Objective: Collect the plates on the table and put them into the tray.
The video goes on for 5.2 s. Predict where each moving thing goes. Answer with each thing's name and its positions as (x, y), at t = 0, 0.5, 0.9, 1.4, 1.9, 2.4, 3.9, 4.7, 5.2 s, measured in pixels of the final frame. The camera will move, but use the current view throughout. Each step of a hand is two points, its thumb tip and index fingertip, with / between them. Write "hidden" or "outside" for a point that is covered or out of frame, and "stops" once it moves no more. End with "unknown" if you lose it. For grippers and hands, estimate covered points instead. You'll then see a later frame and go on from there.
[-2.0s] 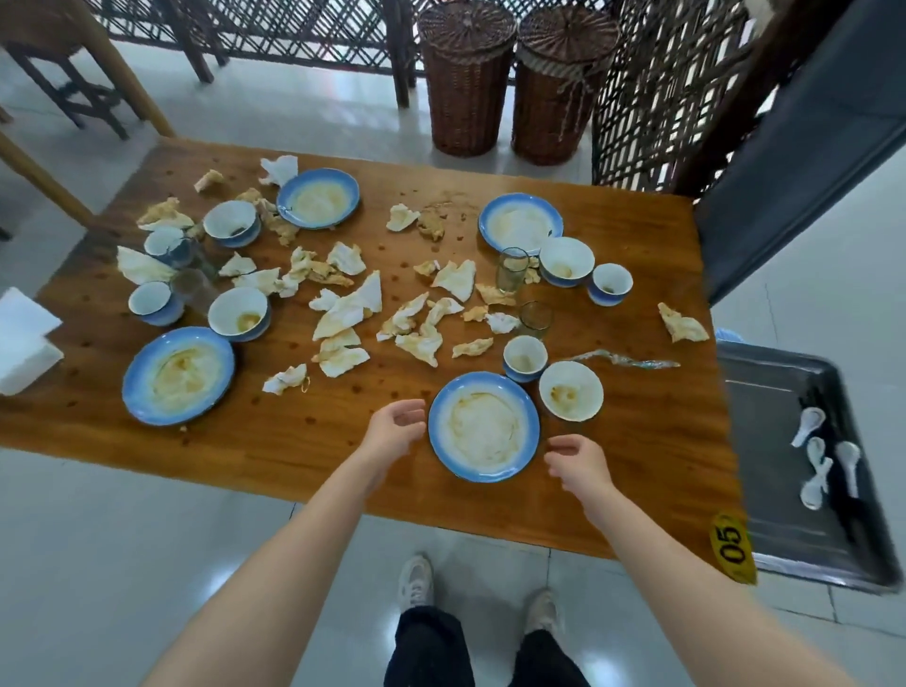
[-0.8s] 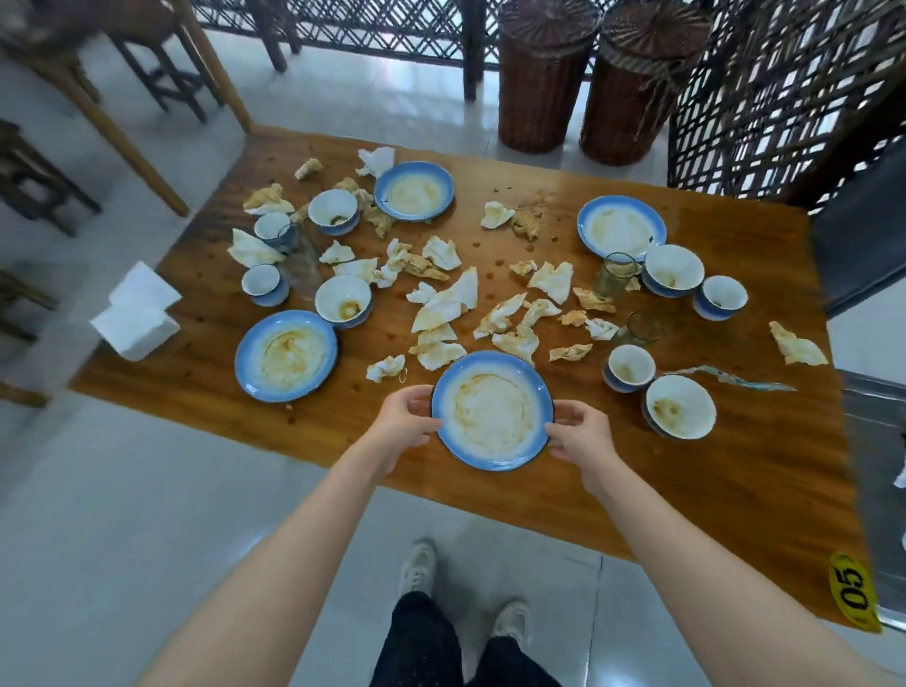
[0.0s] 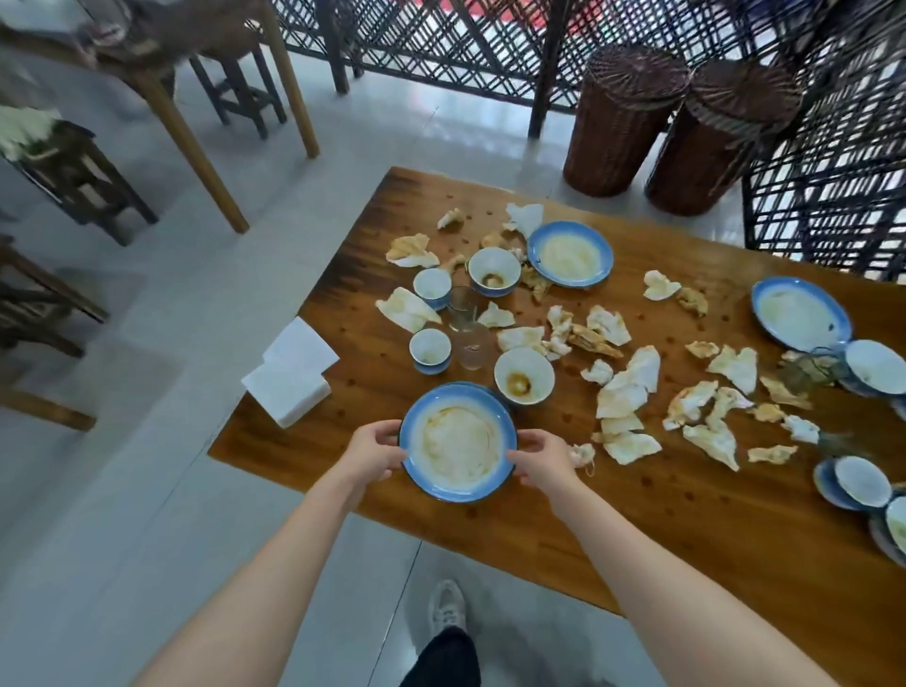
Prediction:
blue-rimmed plate: (457, 442) (460, 436) (462, 438) (458, 436) (499, 419) (717, 503) outside outside outside
left hand: (411, 459)/(403, 425) (407, 442)/(404, 417) (415, 438)/(406, 416) (415, 433)/(404, 417) (453, 414)/(442, 391) (672, 490)/(643, 452) outside outside outside
right hand: (504, 450)/(513, 434) (504, 440)/(520, 430) (509, 446)/(525, 432) (507, 447)/(518, 435) (552, 437)/(562, 421) (784, 540)/(796, 526) outside outside outside

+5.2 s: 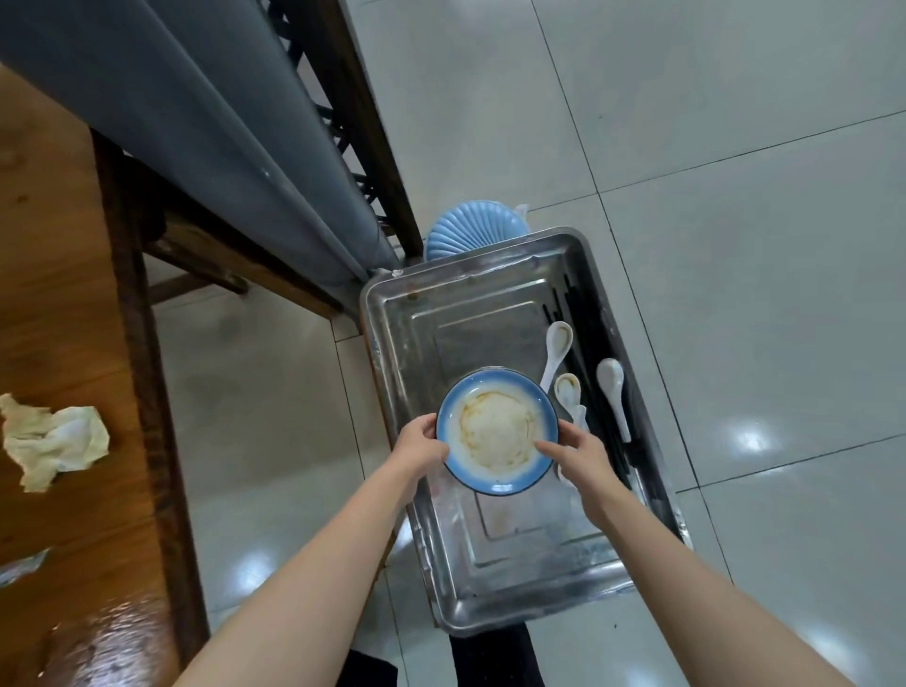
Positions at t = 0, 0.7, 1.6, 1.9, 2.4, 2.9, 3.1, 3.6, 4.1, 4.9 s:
blue-rimmed plate: (497, 431) (511, 403) stops
left hand: (446, 458)/(445, 418) (412, 456)/(406, 405) outside outside outside outside outside outside outside outside
right hand: (536, 444)/(536, 425) (531, 450)/(539, 416) outside outside outside outside outside outside outside outside

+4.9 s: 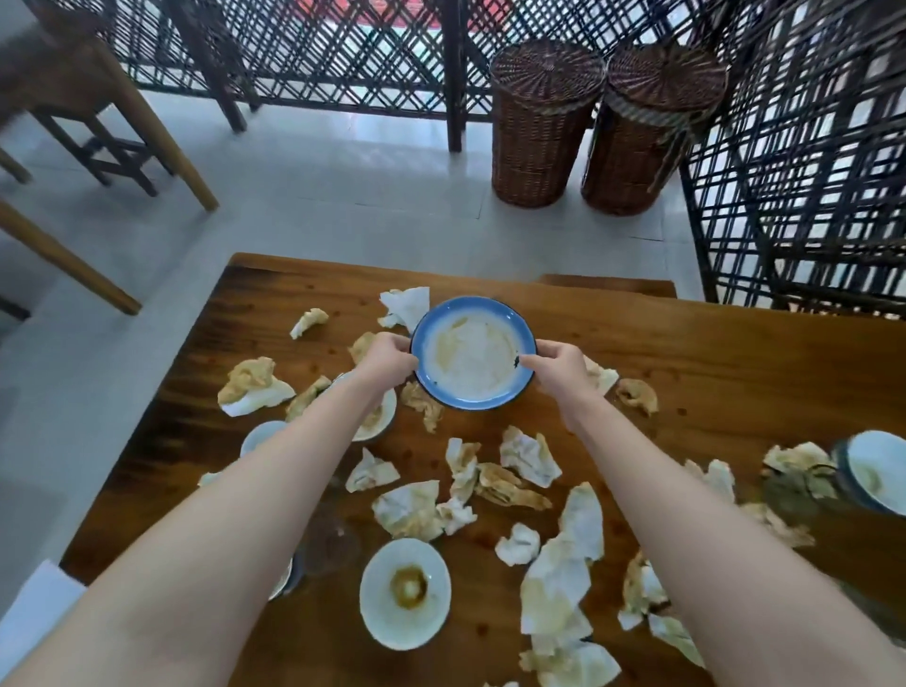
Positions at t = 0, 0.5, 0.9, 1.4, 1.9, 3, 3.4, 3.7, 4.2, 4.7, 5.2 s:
blue-rimmed plate: (473, 353) (470, 348) (477, 345) (630, 395) outside outside outside outside outside outside outside
left hand: (415, 366)/(420, 349) (409, 354)/(420, 352) (419, 348)/(423, 341) (554, 379)/(547, 358) outside outside outside outside outside outside outside
right hand: (521, 356)/(518, 344) (516, 351)/(520, 337) (525, 351)/(524, 329) (700, 427)/(701, 392) outside outside outside outside outside outside outside

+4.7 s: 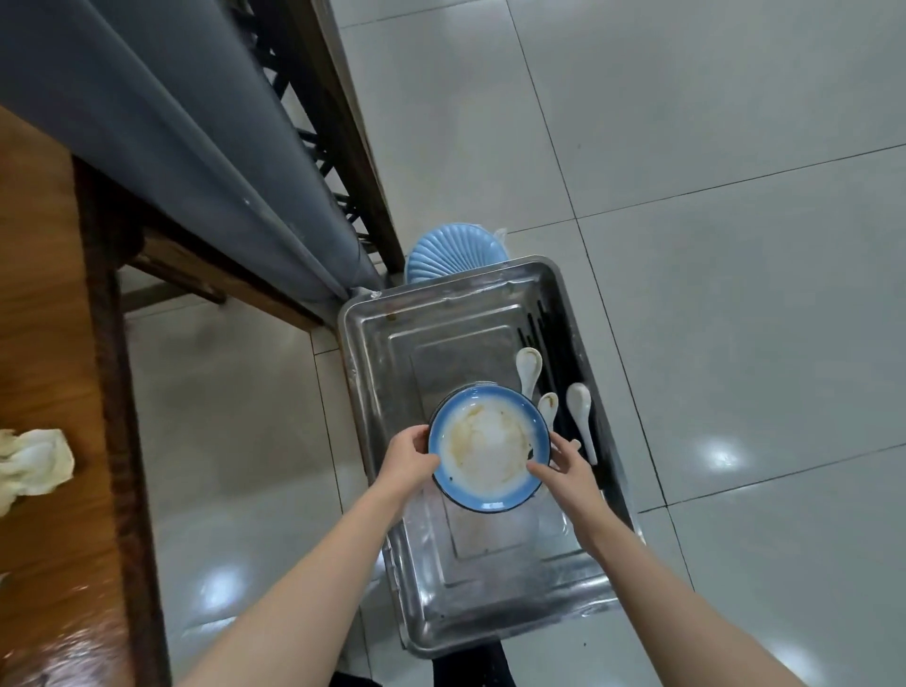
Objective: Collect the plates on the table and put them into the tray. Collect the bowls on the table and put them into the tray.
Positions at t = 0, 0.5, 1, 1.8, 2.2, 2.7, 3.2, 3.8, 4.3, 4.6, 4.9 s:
left hand: (435, 465)/(440, 433) (433, 468)/(445, 438) (365, 448)/(363, 393) outside outside outside outside outside outside outside outside
right hand: (524, 464)/(539, 429) (518, 472)/(526, 424) (499, 419)/(497, 378) outside outside outside outside outside outside outside outside

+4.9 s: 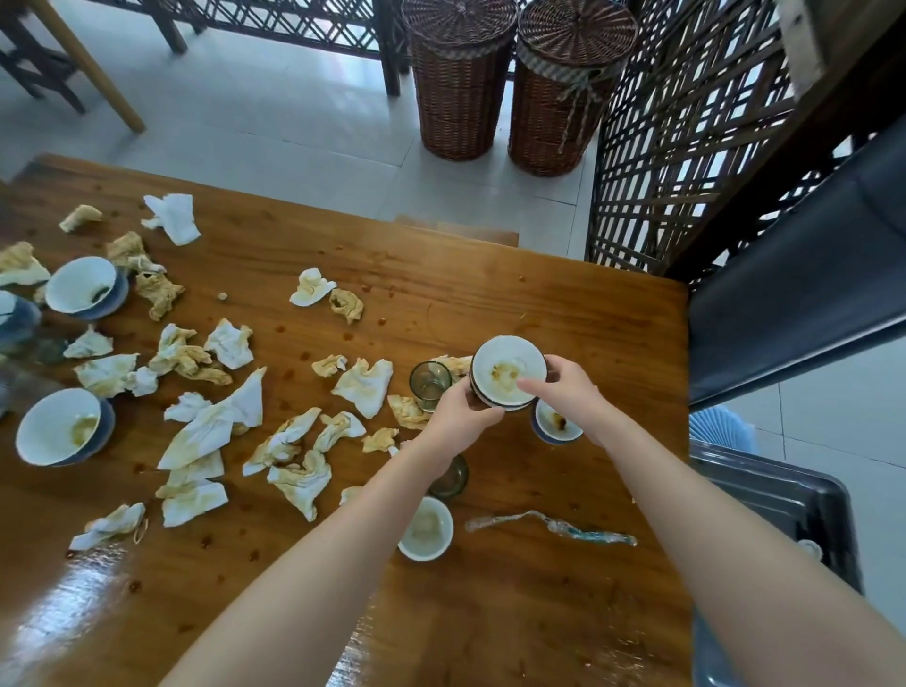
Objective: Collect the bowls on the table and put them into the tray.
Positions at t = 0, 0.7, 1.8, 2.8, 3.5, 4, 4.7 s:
blue and white bowl: (508, 370) (516, 346) (749, 464) (758, 497) (743, 502) (753, 505) (753, 505)
blue and white bowl: (505, 402) (514, 387) (739, 513) hidden hidden hidden hidden
left hand: (506, 410)/(496, 379) (498, 364)/(476, 335) (731, 468)/(707, 415) (742, 500)/(732, 476) (721, 507)/(706, 473) (767, 507)/(768, 473) (675, 589)/(669, 533)
right hand: (516, 375)/(530, 361) (527, 358)/(550, 339) (778, 497)/(778, 459) (774, 520)/(776, 492) (758, 530)/(751, 501) (858, 576)/(857, 546) (811, 623)/(817, 570)

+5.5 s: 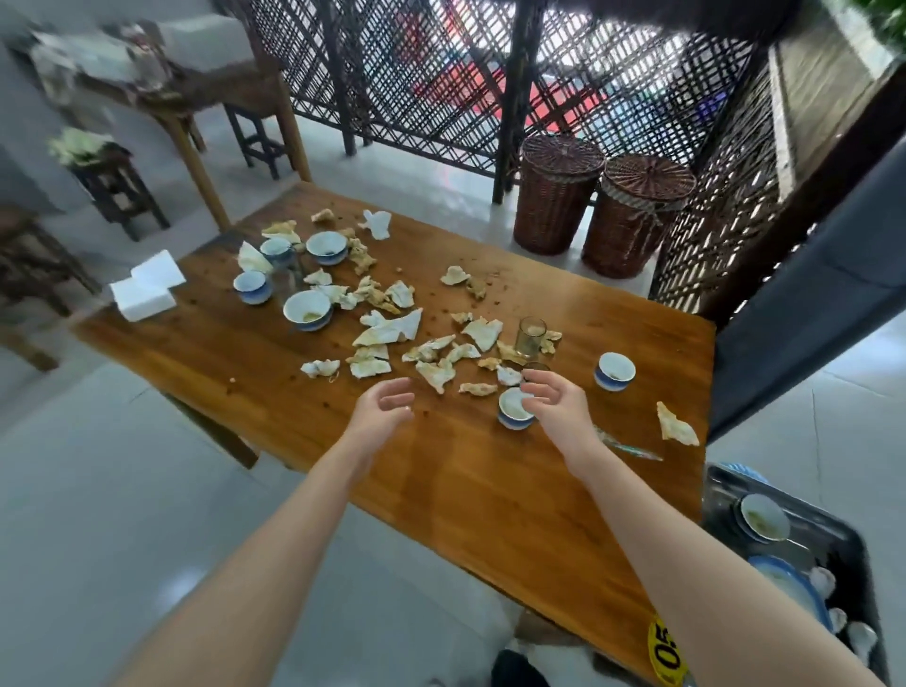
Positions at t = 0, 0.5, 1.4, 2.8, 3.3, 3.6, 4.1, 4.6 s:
blue and white bowl: (307, 309) (307, 309) (307, 309) (327, 235) (331, 243) (335, 247) (340, 231) (373, 248)
blue and white bowl: (327, 248) (327, 248) (327, 248) (327, 248) (327, 248) (320, 255) (323, 240) (352, 261)
left hand: (413, 408)/(410, 380) (272, 392)/(270, 371) (261, 314)/(264, 302) (310, 236)/(318, 224) (313, 241)/(322, 231) (315, 242)/(323, 232) (324, 230)/(333, 214) (352, 242)/(366, 227)
right hand: (522, 397)/(520, 371) (391, 346)/(384, 324) (337, 309)/(341, 290) (319, 234)/(344, 228) (325, 245)/(347, 235) (323, 255)/(349, 251) (328, 231)/(348, 237) (367, 253)/(384, 253)

